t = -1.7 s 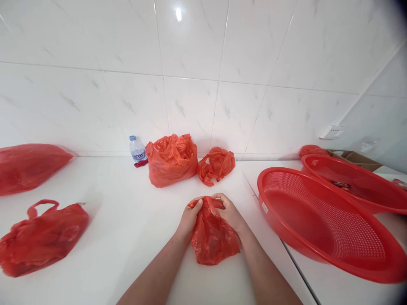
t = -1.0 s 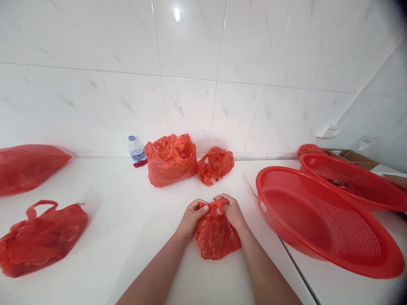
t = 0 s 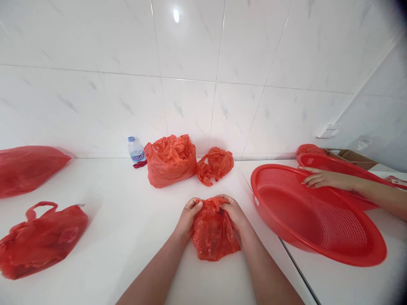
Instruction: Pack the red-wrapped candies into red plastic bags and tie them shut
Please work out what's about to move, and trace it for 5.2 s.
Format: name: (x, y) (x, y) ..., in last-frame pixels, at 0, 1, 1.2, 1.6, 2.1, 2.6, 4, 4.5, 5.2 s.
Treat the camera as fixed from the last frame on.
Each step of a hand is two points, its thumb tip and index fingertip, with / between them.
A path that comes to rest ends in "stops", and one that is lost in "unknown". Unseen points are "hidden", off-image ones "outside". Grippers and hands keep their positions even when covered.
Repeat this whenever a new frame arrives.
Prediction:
red plastic bag of candies: (214, 232) (204, 213) (206, 215) (184, 216) (79, 225) stops
red plastic bag: hidden hidden hidden hidden hidden (207, 171) (202, 202) (202, 205) (203, 195)
left hand: (203, 203)/(200, 205) (174, 192)/(176, 193) (201, 210)/(199, 195) (173, 204)/(174, 202) (116, 212)/(76, 208) (198, 216)/(199, 205) (199, 209)/(197, 212) (200, 210)/(199, 207) (170, 196)/(169, 196)
right hand: (218, 207)/(216, 199) (234, 193)/(234, 192) (218, 200)/(216, 202) (222, 198)/(219, 199) (217, 197)/(215, 193) (206, 197)/(204, 185) (204, 208)/(204, 204) (203, 209)/(207, 210) (234, 192)/(232, 191)

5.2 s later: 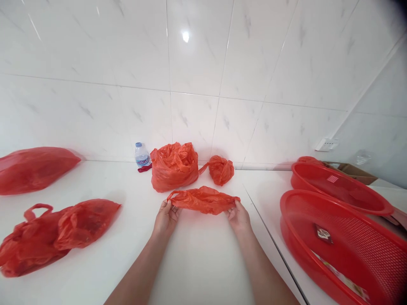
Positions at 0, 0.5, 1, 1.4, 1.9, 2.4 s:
red plastic bag: (203, 201) (204, 204) (216, 230) (206, 235) (196, 220) (200, 236)
left hand: (172, 200)/(171, 200) (172, 202)/(173, 202) (212, 226)/(208, 202) (184, 214)/(190, 212) (167, 211)/(167, 209) (184, 230)/(194, 229)
right hand: (233, 199)/(232, 199) (237, 196)/(232, 195) (232, 198)/(229, 200) (231, 201)/(233, 195) (213, 232)/(206, 229) (222, 237)/(215, 242)

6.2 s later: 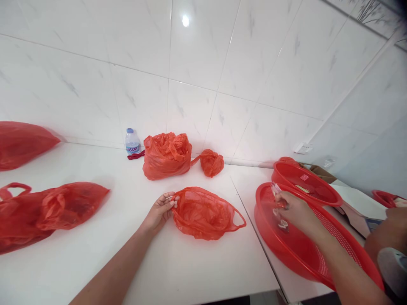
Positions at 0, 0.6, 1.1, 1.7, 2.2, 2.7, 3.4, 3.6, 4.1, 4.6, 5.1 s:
red plastic bag: (203, 214) (201, 220) (202, 219) (203, 219) (201, 219) (202, 217) (201, 204) (193, 201) (197, 200) stops
dark red candy packet: (283, 225) (283, 225) (275, 205) (266, 182) (204, 218) (204, 218) hidden hidden hidden hidden hidden
left hand: (175, 202)/(175, 194) (175, 203)/(175, 195) (175, 203)/(175, 194) (175, 203)/(175, 194) (175, 203)/(175, 194) (180, 193)/(176, 187) (162, 196)/(149, 172) (168, 218)/(169, 196) (184, 190)/(185, 190) (185, 189)/(184, 185) (189, 192)/(186, 187)

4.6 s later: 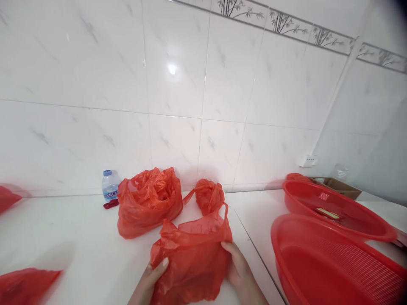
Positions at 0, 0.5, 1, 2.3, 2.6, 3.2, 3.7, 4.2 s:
red plastic bag: (191, 261) (193, 266) (193, 265) (188, 288) (183, 296) outside outside outside
left hand: (169, 257)/(172, 244) (177, 261)/(175, 247) (173, 260)/(168, 239) (161, 257)/(171, 247) (159, 256)/(159, 268) (181, 260)/(172, 263) (165, 251)/(159, 271) (172, 247)/(169, 260)
right hand: (222, 243)/(215, 235) (222, 239)/(215, 238) (223, 235)/(217, 232) (219, 251)/(216, 247) (205, 258)/(199, 252) (184, 267)/(186, 269) (200, 246)/(200, 255) (190, 247)/(180, 256)

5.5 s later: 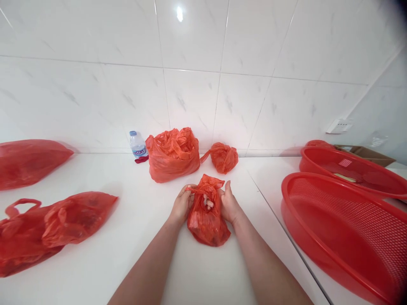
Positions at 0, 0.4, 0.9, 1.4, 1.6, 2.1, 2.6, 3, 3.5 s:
red plastic bag: (207, 218) (207, 219) (208, 221) (208, 216) (205, 206) (204, 203) (210, 208) (137, 206) (103, 228)
left hand: (196, 190)/(197, 188) (198, 192)/(200, 185) (204, 195)/(205, 194) (197, 190)/(198, 190) (182, 185)/(183, 186) (174, 183)/(177, 183) (203, 202)/(203, 199) (135, 203)/(133, 196) (91, 248)/(108, 219)
right hand: (228, 179)/(208, 190) (209, 199)/(206, 185) (211, 197)/(208, 193) (221, 188)/(218, 184) (229, 185)/(231, 183) (234, 183)/(233, 183) (217, 188)/(215, 192) stops

